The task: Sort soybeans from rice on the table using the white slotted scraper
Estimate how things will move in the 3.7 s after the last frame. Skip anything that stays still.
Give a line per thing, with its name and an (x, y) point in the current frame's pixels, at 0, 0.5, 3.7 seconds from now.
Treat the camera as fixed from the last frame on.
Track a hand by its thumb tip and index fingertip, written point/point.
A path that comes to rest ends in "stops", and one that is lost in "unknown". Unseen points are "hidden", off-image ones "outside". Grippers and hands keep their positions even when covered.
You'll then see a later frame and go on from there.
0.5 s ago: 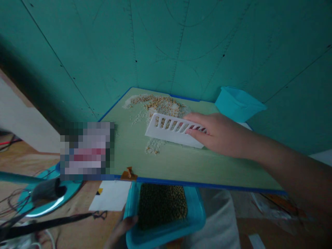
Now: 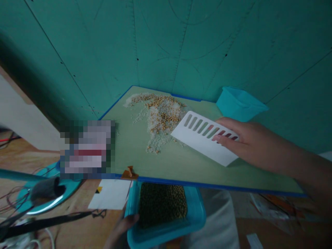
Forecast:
white slotted scraper: (206, 138) (207, 145) (167, 152)
blue plastic tub of soybeans: hidden (167, 211) (163, 216)
right hand: (216, 135)/(208, 133) (218, 142)/(209, 137) (177, 144)/(173, 142)

